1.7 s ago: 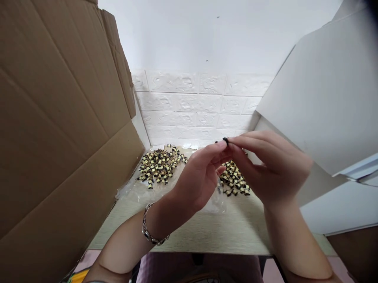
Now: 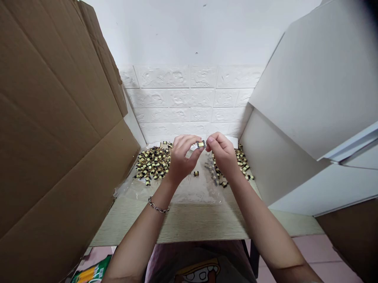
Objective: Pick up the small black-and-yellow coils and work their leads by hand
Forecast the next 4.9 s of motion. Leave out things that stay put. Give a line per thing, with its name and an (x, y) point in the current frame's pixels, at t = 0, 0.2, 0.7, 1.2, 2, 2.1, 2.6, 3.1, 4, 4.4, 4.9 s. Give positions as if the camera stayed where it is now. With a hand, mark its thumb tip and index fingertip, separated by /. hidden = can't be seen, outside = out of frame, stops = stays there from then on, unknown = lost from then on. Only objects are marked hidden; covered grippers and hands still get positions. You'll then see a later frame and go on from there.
left hand: (203, 148)/(204, 144) (204, 148)/(205, 144) (204, 149)/(204, 145) (203, 149)/(201, 145) (205, 147)/(208, 149) (205, 147)/(208, 148) (205, 147)/(210, 147) (204, 147)/(211, 145) (204, 147)/(210, 146) (205, 148)/(208, 150) (200, 143)/(204, 149)
right hand: (208, 138)/(208, 146) (211, 137)/(211, 148) (208, 149)/(205, 145) (207, 151)/(203, 152) (210, 150)/(206, 147) (210, 151)/(206, 147) (211, 150)/(206, 148) (211, 152)/(207, 149) (209, 155)/(205, 152) (211, 154)/(205, 151) (208, 151)/(204, 149)

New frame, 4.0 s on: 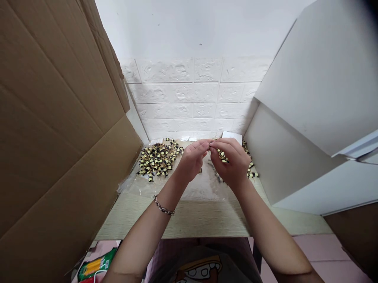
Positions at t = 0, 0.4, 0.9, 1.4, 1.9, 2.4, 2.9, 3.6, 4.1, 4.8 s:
left hand: (209, 143)/(214, 141) (210, 143)/(213, 146) (204, 138)/(208, 145) (200, 137)/(206, 144) (203, 139)/(208, 145) (207, 142)/(210, 148) (208, 146)/(205, 138) (209, 146)/(205, 139) (217, 152)/(215, 145) (211, 148)/(209, 144)
right hand: (214, 150)/(209, 147) (216, 149)/(209, 147) (213, 147)/(209, 144) (206, 143)/(203, 142) (208, 144)/(206, 147) (210, 146)/(210, 150) (212, 150)/(207, 146) (220, 140)/(216, 150) (219, 137)/(220, 150) (217, 142)/(221, 154)

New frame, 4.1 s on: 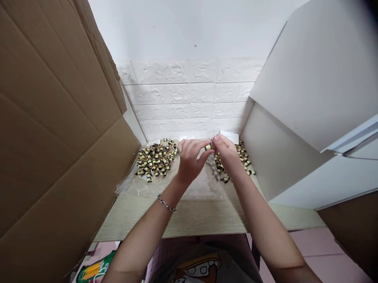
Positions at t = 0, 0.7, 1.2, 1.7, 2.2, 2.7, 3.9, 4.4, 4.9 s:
small black-and-yellow coil: (209, 147) (203, 145) (199, 142) (199, 144) (201, 146) (201, 145) (205, 146) stops
left hand: (213, 151)/(211, 144) (208, 147)/(206, 144) (203, 145)/(199, 141) (202, 146)/(199, 141) (203, 149)/(201, 142) (204, 148)/(202, 143) (209, 149)/(207, 145) (210, 150)/(209, 146) (203, 143)/(207, 148)
right hand: (215, 136)/(216, 149) (213, 141)/(217, 153) (208, 145)/(205, 145) (207, 146)/(204, 146) (207, 147)/(204, 149) (209, 146)/(207, 149) (209, 145)/(207, 145) stops

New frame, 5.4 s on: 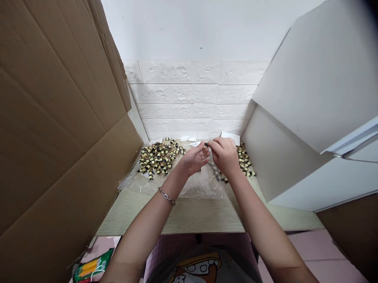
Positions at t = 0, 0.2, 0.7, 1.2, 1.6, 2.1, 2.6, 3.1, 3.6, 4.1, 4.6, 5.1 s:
left hand: (203, 141)/(206, 147) (205, 141)/(207, 145) (206, 145)/(204, 141) (206, 148)/(205, 141) (206, 149)/(205, 141) (206, 151)/(207, 145) (208, 149)/(209, 146) (203, 143)/(206, 147) (203, 143)/(206, 147) stops

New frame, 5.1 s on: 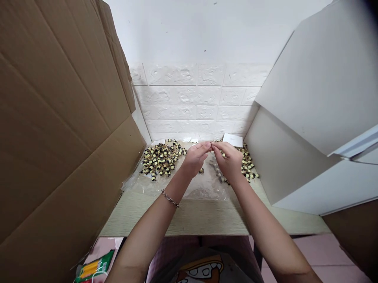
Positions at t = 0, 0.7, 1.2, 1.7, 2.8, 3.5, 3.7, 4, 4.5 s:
small black-and-yellow coil: (211, 145) (212, 143) (213, 144) (214, 146) (213, 146) (213, 148) (215, 151) (214, 148) (216, 152)
left hand: (210, 144)/(213, 144) (211, 142)/(214, 143) (218, 146)/(217, 141) (219, 150)/(218, 143) (216, 150)/(214, 145) (215, 151)/(214, 147) (218, 155)/(217, 149) (217, 152)/(215, 148) (220, 157)/(218, 151)
right hand: (215, 148)/(210, 145) (216, 148)/(209, 145) (220, 144)/(217, 145) (218, 145)/(217, 150) (220, 141)/(218, 143) (223, 139)/(226, 144) (221, 140)/(225, 149) (222, 139)/(226, 151) (220, 142)/(225, 152)

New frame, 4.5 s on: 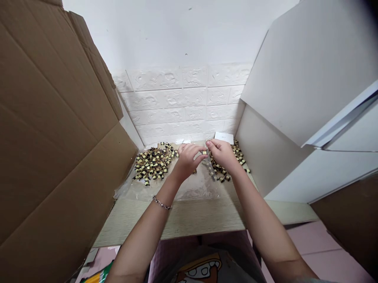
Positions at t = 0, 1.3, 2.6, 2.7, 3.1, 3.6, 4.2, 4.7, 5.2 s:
small black-and-yellow coil: (204, 153) (200, 147) (198, 147) (198, 147) (199, 149) (196, 156) (201, 154) (200, 148) (199, 147)
left hand: (208, 156)/(206, 152) (200, 147)/(201, 147) (195, 144)/(199, 148) (195, 144)/(200, 148) (197, 146)/(202, 151) (200, 159)/(199, 164) (204, 154)/(202, 159) (203, 153)/(203, 148) (202, 152)/(201, 145)
right hand: (207, 142)/(212, 152) (204, 143)/(207, 154) (204, 143)/(201, 151) (205, 143)/(201, 151) (204, 142)/(205, 152) (197, 152)/(200, 162) (202, 148)/(203, 155) (206, 145)/(207, 153) (208, 143)/(211, 154)

